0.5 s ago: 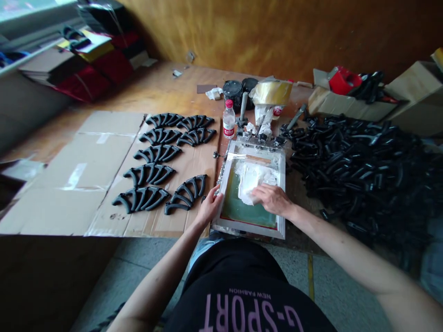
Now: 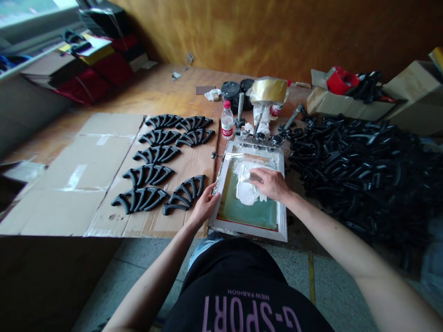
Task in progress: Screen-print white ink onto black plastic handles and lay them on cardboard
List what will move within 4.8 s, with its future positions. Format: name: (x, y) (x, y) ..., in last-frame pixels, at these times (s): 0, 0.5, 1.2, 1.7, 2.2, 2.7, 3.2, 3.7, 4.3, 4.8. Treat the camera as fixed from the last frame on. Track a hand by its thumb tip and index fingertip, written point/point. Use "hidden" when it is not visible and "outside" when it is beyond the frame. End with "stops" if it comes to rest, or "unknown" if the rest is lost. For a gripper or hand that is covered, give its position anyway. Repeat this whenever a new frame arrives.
yellow-edged printing screen frame: (252, 190) (308, 135) (227, 135) stops
small ink squeegee: (255, 176) hidden hidden hidden (266, 124) stops
bunch of black plastic handles: (189, 191) (189, 191) (189, 191) (188, 186) (193, 154) (193, 154) (193, 154) (193, 154) (196, 148) (196, 152)
black plastic handle: (174, 207) (174, 207) (174, 207) (174, 207) (174, 207) (177, 202) (177, 163) (176, 163) (181, 154) (181, 157)
black plastic handle: hidden (254, 191) (175, 221) (178, 217) (179, 216) (178, 213) (178, 211) (176, 211) (175, 208) (191, 190)
left hand: (220, 193)/(217, 185) (205, 125)/(222, 126) (175, 214)/(187, 220) (179, 210)/(186, 219) (180, 209)/(186, 218) (182, 209)/(186, 217) (183, 208)/(186, 217) (183, 207)/(185, 217) (185, 208)/(187, 217) (197, 196)/(196, 205)
right hand: (250, 183)/(247, 175) (274, 177)/(276, 180) (186, 206)/(185, 202) (181, 201)/(183, 196) (187, 163)/(191, 159) (180, 206)/(185, 204) (181, 167)/(186, 167) (181, 167)/(188, 158) (183, 160)/(192, 156) (232, 168)/(229, 166)

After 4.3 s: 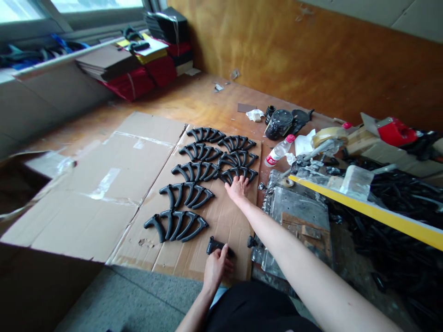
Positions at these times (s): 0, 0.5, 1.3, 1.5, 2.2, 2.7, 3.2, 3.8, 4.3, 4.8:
yellow-edged printing screen frame: (367, 210) (367, 210) (367, 210) (367, 210) (380, 272) (318, 243) (325, 249) outside outside outside
small ink squeegee: (356, 182) (356, 182) (356, 182) (356, 182) (356, 182) (324, 235) (323, 259) (334, 207) (341, 170) (341, 170)
black plastic handle: (219, 246) (244, 230) (263, 237) stops
black plastic handle: hidden hidden hidden hidden hidden hidden hidden (317, 244) (258, 236) (242, 233)
left hand: (225, 245)/(228, 257) (241, 232)/(238, 242) unknown
right hand: (227, 185)/(235, 181) (291, 212)/(286, 207) (342, 208)/(339, 203) (367, 223)/(358, 214) (361, 247)/(349, 242) (329, 241)/(320, 238) (327, 260)/(319, 257) (338, 239)/(341, 242) (346, 248)/(341, 247) (368, 243)/(363, 231)

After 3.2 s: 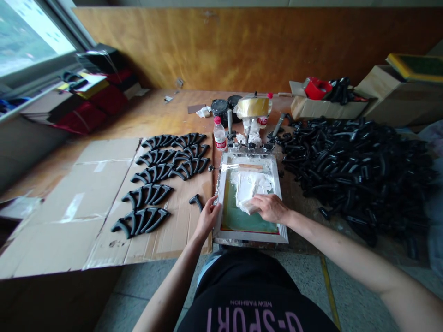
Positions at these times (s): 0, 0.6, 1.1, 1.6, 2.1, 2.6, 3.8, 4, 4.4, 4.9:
yellow-edged printing screen frame: (251, 196) (282, 144) (268, 145) (268, 145) (267, 176) (250, 196) (280, 142) (273, 142) stops
small ink squeegee: (251, 204) (253, 161) (254, 131) (254, 131) (254, 131) (248, 173) (255, 137) (257, 129) stops
black plastic handle: hidden (255, 197) (202, 206) (194, 209) stops
black plastic handle: hidden hidden hidden (299, 178) (250, 199) hidden (253, 197) (250, 193) (187, 218) hidden
left hand: (221, 203)/(218, 197) (201, 147)/(214, 148) (213, 204)/(217, 213) (201, 201)/(198, 214) (202, 161)/(219, 165) (221, 205)/(218, 197) (203, 149)/(214, 148) (242, 193)/(244, 197) (194, 213)/(198, 220) (201, 188)/(202, 198)
right hand: (254, 203)/(250, 204) (268, 187)/(272, 188) (273, 191)/(272, 192) (297, 183)/(294, 175) (267, 200)/(261, 197) (252, 182)/(251, 178) (265, 190)/(268, 190) (253, 199)/(255, 198) (309, 182)/(302, 184) (274, 188)/(271, 184)

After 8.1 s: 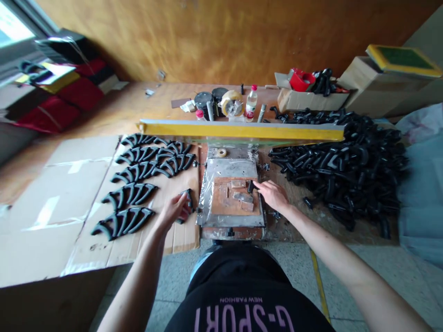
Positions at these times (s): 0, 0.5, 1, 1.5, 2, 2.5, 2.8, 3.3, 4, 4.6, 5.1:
yellow-edged printing screen frame: (241, 133) (237, 182) (234, 189) (235, 190) (246, 173) (268, 131) (268, 131) (268, 131) (268, 131) (268, 131) (241, 184)
small ink squeegee: (235, 124) (235, 124) (233, 178) (236, 200) (235, 132) stops
black plastic handle: (190, 198) (190, 198) (190, 198) (190, 198) (190, 198) (190, 198) (190, 198) (189, 187) stops
black plastic handle: (177, 206) (177, 206) (177, 206) (177, 206) (177, 206) (177, 206) (177, 206) (176, 191) (178, 186) stops
black plastic handle: (174, 210) (174, 210) (174, 210) (174, 210) (174, 210) (174, 210) (174, 210) (176, 194) (171, 186) stops
black plastic handle: hidden hidden (170, 218) (170, 218) (170, 218) (170, 218) (170, 218) (171, 200) (164, 190) stops
black plastic handle: (256, 186) hidden hidden hidden hidden (220, 192) (160, 229) (165, 209) (159, 196) stops
left hand: (188, 193)/(189, 201) (181, 168)/(196, 170) (205, 198)/(202, 190) (205, 198)/(202, 190) (172, 158)/(193, 162) (209, 195)/(220, 199) (167, 223)/(175, 227) (170, 205)/(176, 211) (167, 203)/(167, 207) (178, 160)/(181, 160) (187, 170)/(197, 174)
right hand: (260, 189)/(255, 183) (250, 189)/(246, 188) (236, 182)/(234, 182) (238, 198)/(232, 198) (265, 146)/(266, 143) (227, 195)/(229, 196) (179, 215)/(181, 214) (175, 202)/(182, 198) (253, 175)/(248, 173) (264, 184)/(256, 179) unknown

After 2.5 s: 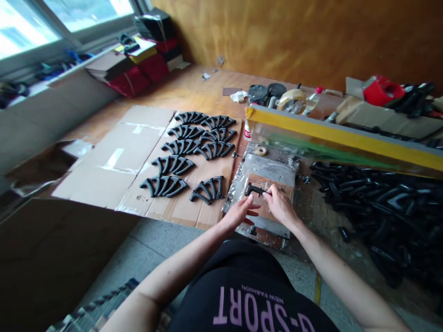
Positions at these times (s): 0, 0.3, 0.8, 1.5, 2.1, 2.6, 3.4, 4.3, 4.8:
yellow-edged printing screen frame: (336, 143) (336, 143) (336, 143) (336, 143) (336, 143) (277, 188) (268, 193) (329, 148) (342, 144)
small ink squeegee: (298, 135) (298, 135) (298, 135) (298, 135) (298, 135) (298, 135) (278, 190) (298, 126) (298, 126)
black plastic handle: (220, 185) (220, 185) (224, 174) (221, 172) stops
black plastic handle: (213, 187) (213, 187) (216, 176) (213, 170) stops
black plastic handle: (206, 191) (206, 191) (210, 176) (206, 169) stops
black plastic handle: (200, 196) (200, 196) (204, 180) (200, 170) stops
black plastic handle: (256, 190) (194, 204) (198, 187) (196, 174) stops
black plastic handle: hidden hidden hidden hidden (297, 189) hidden hidden (273, 192) (214, 192)
left hand: (252, 190)/(257, 197) (201, 200)/(205, 207) (203, 185)/(206, 192) (202, 183)/(200, 186) (235, 149)/(234, 149) (243, 161)/(246, 166) (239, 188)/(236, 181) (250, 136)/(254, 138) (220, 192)/(219, 198)
right hand: (263, 195)/(263, 196) (213, 197)/(214, 198) (209, 184)/(214, 182) (293, 183)/(286, 179) (303, 196)/(294, 188) unknown

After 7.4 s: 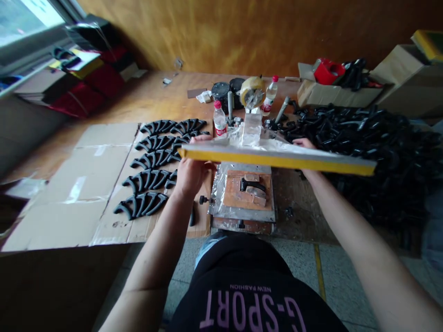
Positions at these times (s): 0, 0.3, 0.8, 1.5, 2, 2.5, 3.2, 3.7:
yellow-edged printing screen frame: (270, 155) (286, 123) stops
black plastic handle: (192, 217) (192, 217) (192, 217) (192, 217) (192, 217) (192, 217) (191, 210) (202, 202)
black plastic handle: (252, 185) (252, 184) (243, 183) (166, 216) (161, 214) (164, 209) (156, 207) (171, 199)
left hand: (194, 138)/(212, 142) (214, 152)/(223, 153) (244, 200)/(250, 204) (179, 217)/(177, 225) (183, 217)/(178, 225) (187, 214)/(183, 223) (194, 218)/(190, 219) (202, 211)/(199, 212)
right hand: (288, 145)/(287, 143) (253, 187)/(259, 184) (247, 189)/(250, 188) (252, 198)/(253, 200) (248, 198)/(250, 198) (246, 197)/(249, 197) stops

